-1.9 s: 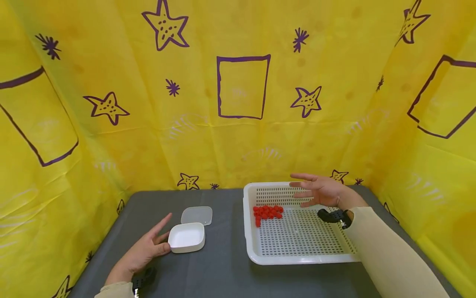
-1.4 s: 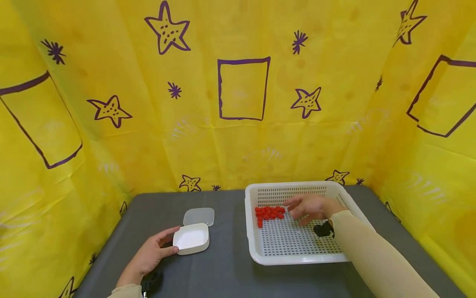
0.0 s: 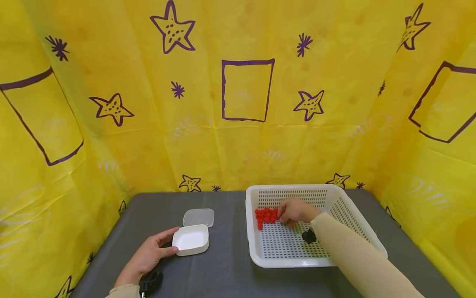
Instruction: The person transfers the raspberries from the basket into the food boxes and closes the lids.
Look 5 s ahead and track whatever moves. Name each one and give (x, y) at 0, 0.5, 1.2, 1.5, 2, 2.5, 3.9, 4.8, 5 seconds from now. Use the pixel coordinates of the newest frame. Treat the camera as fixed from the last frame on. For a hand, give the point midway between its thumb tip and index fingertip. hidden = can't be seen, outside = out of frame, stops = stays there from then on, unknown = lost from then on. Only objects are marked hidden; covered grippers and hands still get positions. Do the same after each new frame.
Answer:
red raspberry: (280, 215) (286, 179) (200, 194) (191, 219) (189, 230) (183, 237) (183, 248) stops
right hand: (279, 221) (282, 178) (196, 194) (186, 215) (183, 232) (181, 231) (283, 206) (280, 220) (279, 221)

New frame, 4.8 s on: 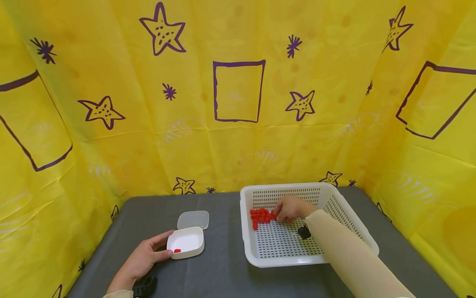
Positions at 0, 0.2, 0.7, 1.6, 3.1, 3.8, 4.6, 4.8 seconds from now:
red raspberry: (274, 216) (274, 217) (255, 208) (214, 190) (185, 240) stops
right hand: (274, 220) (274, 221) (278, 219) (211, 190) (181, 236) (198, 195) (273, 212) (273, 215)

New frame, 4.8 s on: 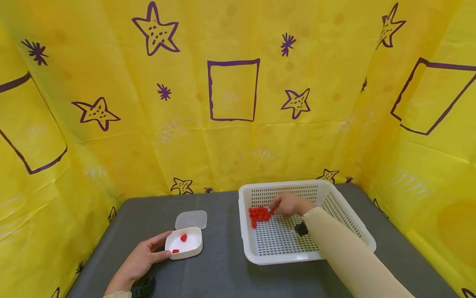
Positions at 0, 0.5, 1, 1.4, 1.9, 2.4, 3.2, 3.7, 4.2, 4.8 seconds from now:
red raspberry: (271, 211) (273, 212) (264, 193) (257, 178) (202, 190) (180, 225) (181, 251) stops
right hand: (271, 214) (271, 219) (276, 214) (254, 179) (198, 190) (173, 228) (176, 231) (228, 176) (267, 206) (268, 220)

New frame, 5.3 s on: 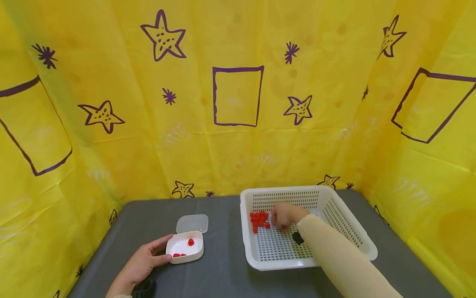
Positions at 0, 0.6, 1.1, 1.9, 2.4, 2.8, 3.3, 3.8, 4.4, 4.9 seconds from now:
red raspberry: hidden hidden (227, 189) hidden hidden (193, 243) stops
red raspberry: (267, 226) (267, 226) (267, 226) (267, 226) (267, 226) (267, 226) (267, 226) (267, 226) (267, 226) (271, 216)
right hand: (275, 228) (269, 198) (223, 186) (176, 240) (173, 240) (184, 213) (248, 191) (266, 224) (266, 232) (270, 218)

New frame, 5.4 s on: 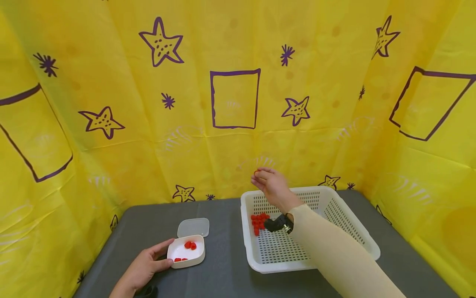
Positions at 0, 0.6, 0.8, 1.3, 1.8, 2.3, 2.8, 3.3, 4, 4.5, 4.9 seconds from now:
red raspberry: (256, 173) (195, 200) (187, 217) (181, 234) (175, 251) stops
red raspberry: hidden (267, 217) (267, 217) (267, 217) (267, 217) (267, 217) (267, 217) (267, 217) (263, 200) (261, 189) (221, 200)
right hand: (252, 173) (189, 201) (180, 220) (179, 242) (184, 220) (246, 193) (262, 217) (266, 224) (274, 227) (258, 190) (218, 199)

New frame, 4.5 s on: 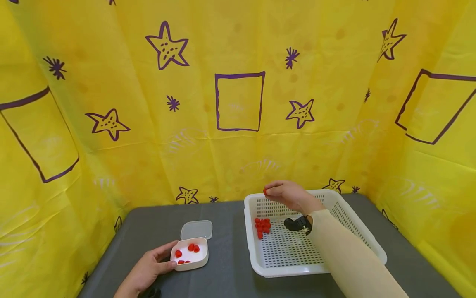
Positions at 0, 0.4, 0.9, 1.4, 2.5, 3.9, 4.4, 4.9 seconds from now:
red raspberry: (265, 191) (225, 202) (198, 220) (193, 234) (180, 258) stops
red raspberry: (267, 225) (267, 225) (267, 225) (267, 225) (267, 225) (268, 227) (272, 231) (276, 232)
right hand: (262, 192) (222, 201) (193, 220) (189, 231) (258, 198) (262, 228) (272, 233) (282, 228)

